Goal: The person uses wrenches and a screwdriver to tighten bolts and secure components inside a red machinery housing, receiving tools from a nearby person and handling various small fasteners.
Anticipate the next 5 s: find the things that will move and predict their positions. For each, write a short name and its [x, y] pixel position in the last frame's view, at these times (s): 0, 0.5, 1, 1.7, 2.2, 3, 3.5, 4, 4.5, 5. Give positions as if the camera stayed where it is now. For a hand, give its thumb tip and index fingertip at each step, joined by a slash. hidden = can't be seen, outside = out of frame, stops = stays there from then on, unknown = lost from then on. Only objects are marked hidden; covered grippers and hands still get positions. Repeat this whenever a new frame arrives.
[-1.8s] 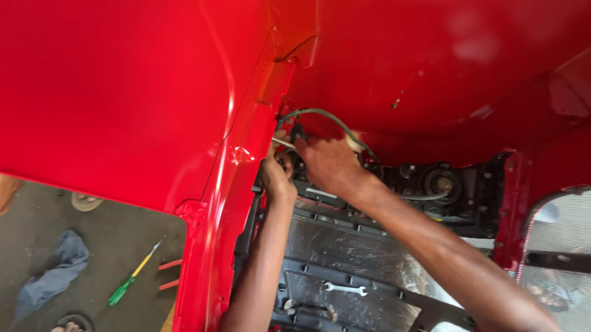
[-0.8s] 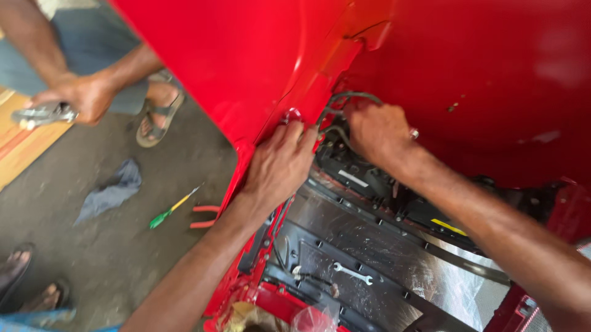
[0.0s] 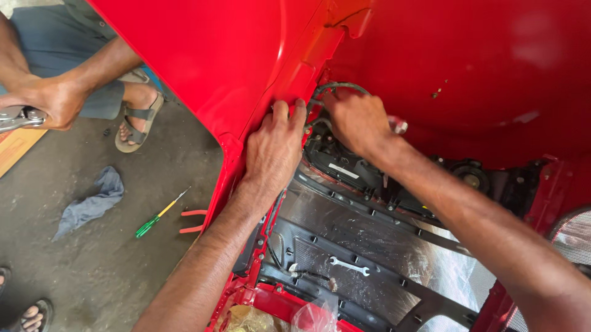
long silver ring spanner: [358, 114] [346, 128] [352, 117] [352, 128] [345, 136] [335, 147] [359, 127] [357, 127] [362, 117] [327, 148]
left hand: [292, 132]/[297, 100] [292, 133]/[297, 103] [291, 132]/[296, 104] [294, 134]/[296, 106] [293, 136]/[298, 106] [292, 144]/[302, 106] [292, 144]/[302, 104] [293, 139]/[303, 102] [294, 138]/[303, 99] [297, 143]/[301, 103]
right hand: [334, 118]/[329, 104] [327, 129]/[326, 107] [331, 121]/[328, 107] [332, 131]/[327, 111] [316, 135]/[316, 109] [319, 144]/[319, 119] [334, 130]/[330, 105] [332, 128]/[330, 111] [334, 127]/[334, 108] [324, 119]/[321, 123]

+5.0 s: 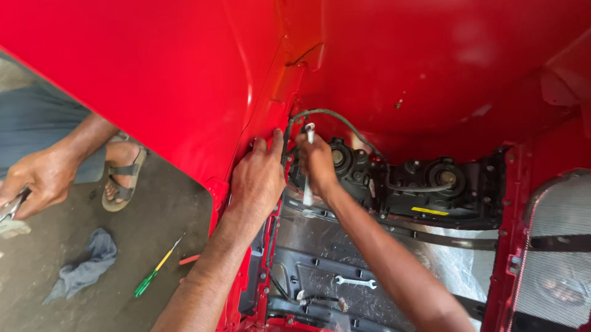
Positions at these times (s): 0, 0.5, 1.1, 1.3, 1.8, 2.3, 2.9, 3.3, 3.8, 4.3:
long silver ring spanner: [308, 164] [304, 147] [299, 148] [301, 150] [301, 147] [300, 150] [302, 150] [295, 148] [298, 151] [300, 150]
right hand: [301, 139]/[299, 143] [288, 123]/[284, 128] [287, 125]/[289, 134] [287, 126]/[291, 137] [288, 124]/[281, 129] stops

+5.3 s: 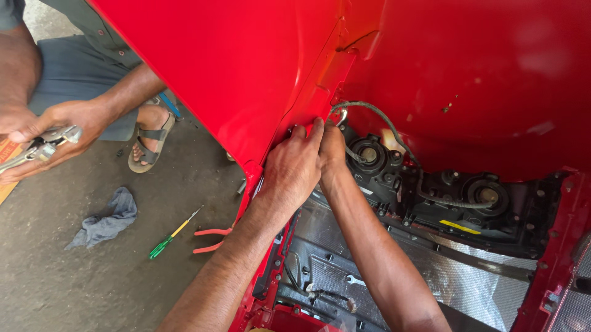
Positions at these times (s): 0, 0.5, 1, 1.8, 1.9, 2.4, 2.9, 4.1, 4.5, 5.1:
long silver ring spanner: [334, 148] [336, 149] [334, 150] [334, 147] [331, 145] [336, 149] [330, 152] [360, 199] [376, 160] [365, 136]
right hand: [322, 117]/[314, 118] [322, 117]/[322, 127] [322, 119]/[324, 130] [318, 116]/[320, 125] [317, 114]/[313, 118] [324, 119]/[325, 126] [318, 123]/[321, 133] [347, 205]/[345, 202] [357, 164]/[355, 158] [342, 141]/[341, 129]

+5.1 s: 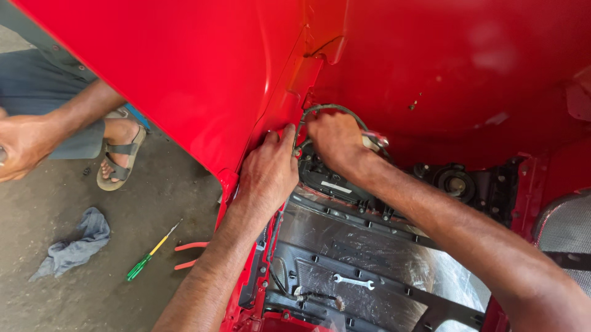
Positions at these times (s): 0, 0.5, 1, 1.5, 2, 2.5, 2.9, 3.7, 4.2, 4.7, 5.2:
long silver ring spanner: [344, 132] [339, 143] [343, 125] [329, 154] [336, 148] [347, 126] [330, 150] [331, 149] [328, 148] [343, 130] [335, 153]
right hand: [322, 139]/[319, 126] [326, 147]/[321, 134] [320, 134]/[318, 124] [313, 154]/[310, 131] [318, 146]/[313, 124] [321, 133]/[317, 118] [317, 154]/[311, 133] [320, 152]/[315, 134] [319, 150]/[313, 127] [319, 138]/[315, 124] [321, 155]/[318, 141]

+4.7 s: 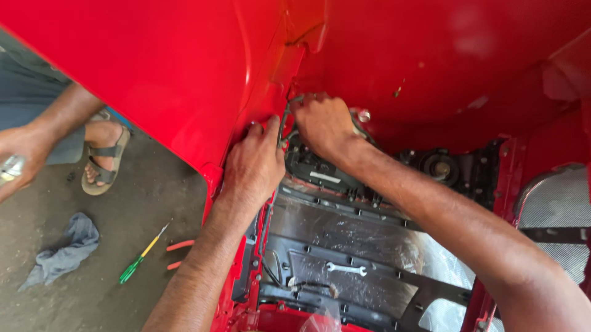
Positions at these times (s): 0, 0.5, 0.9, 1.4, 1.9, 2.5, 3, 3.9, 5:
long silver ring spanner: [328, 115] [322, 139] [326, 112] [328, 106] [328, 128] [326, 132] [328, 113] [328, 119] [276, 196]
left hand: [278, 148]/[275, 118] [281, 146]/[276, 117] [281, 147]/[276, 118] [279, 148]/[275, 118] [275, 150]/[272, 119] [276, 153]/[272, 122] [279, 152]/[275, 122] [278, 154]/[274, 124] [273, 172]/[281, 161]
right hand: [305, 124]/[300, 110] [308, 142]/[304, 128] [306, 125]/[303, 115] [305, 121]/[303, 111] [307, 129]/[307, 123] [304, 128]/[307, 127] [306, 126]/[303, 113] [308, 130]/[303, 116] [279, 171]/[264, 164]

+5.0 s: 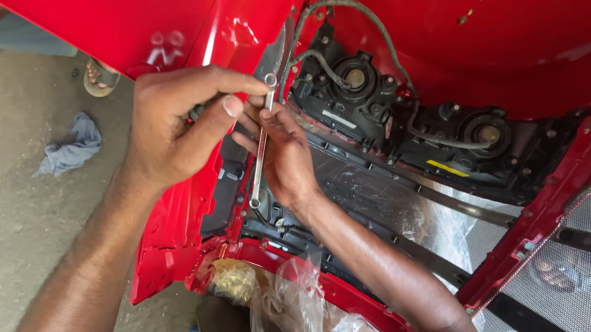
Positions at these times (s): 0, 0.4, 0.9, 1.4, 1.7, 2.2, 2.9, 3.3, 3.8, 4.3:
long silver ring spanner: [262, 141] [261, 147] [254, 168] [241, 221] [240, 217] [282, 108] [296, 86] [298, 80] [301, 192] [347, 242]
left hand: [236, 97]/[254, 86] [255, 119]/[268, 106] [217, 126]/[230, 116] [219, 117]/[237, 114] [229, 122]/[241, 115] [213, 128]/[219, 118] [191, 140]/[202, 138] [221, 140]/[225, 129] [238, 110]/[257, 101] [341, 179]/[364, 178]
right hand: [270, 110]/[254, 99] [266, 117]/[252, 106] [256, 144]/[240, 136] [239, 207]/[227, 196] [233, 199]/[221, 191] [290, 77]/[277, 60] [313, 42]/[302, 37] [311, 44]/[300, 32] [298, 182]/[290, 177] [353, 215]/[350, 208]

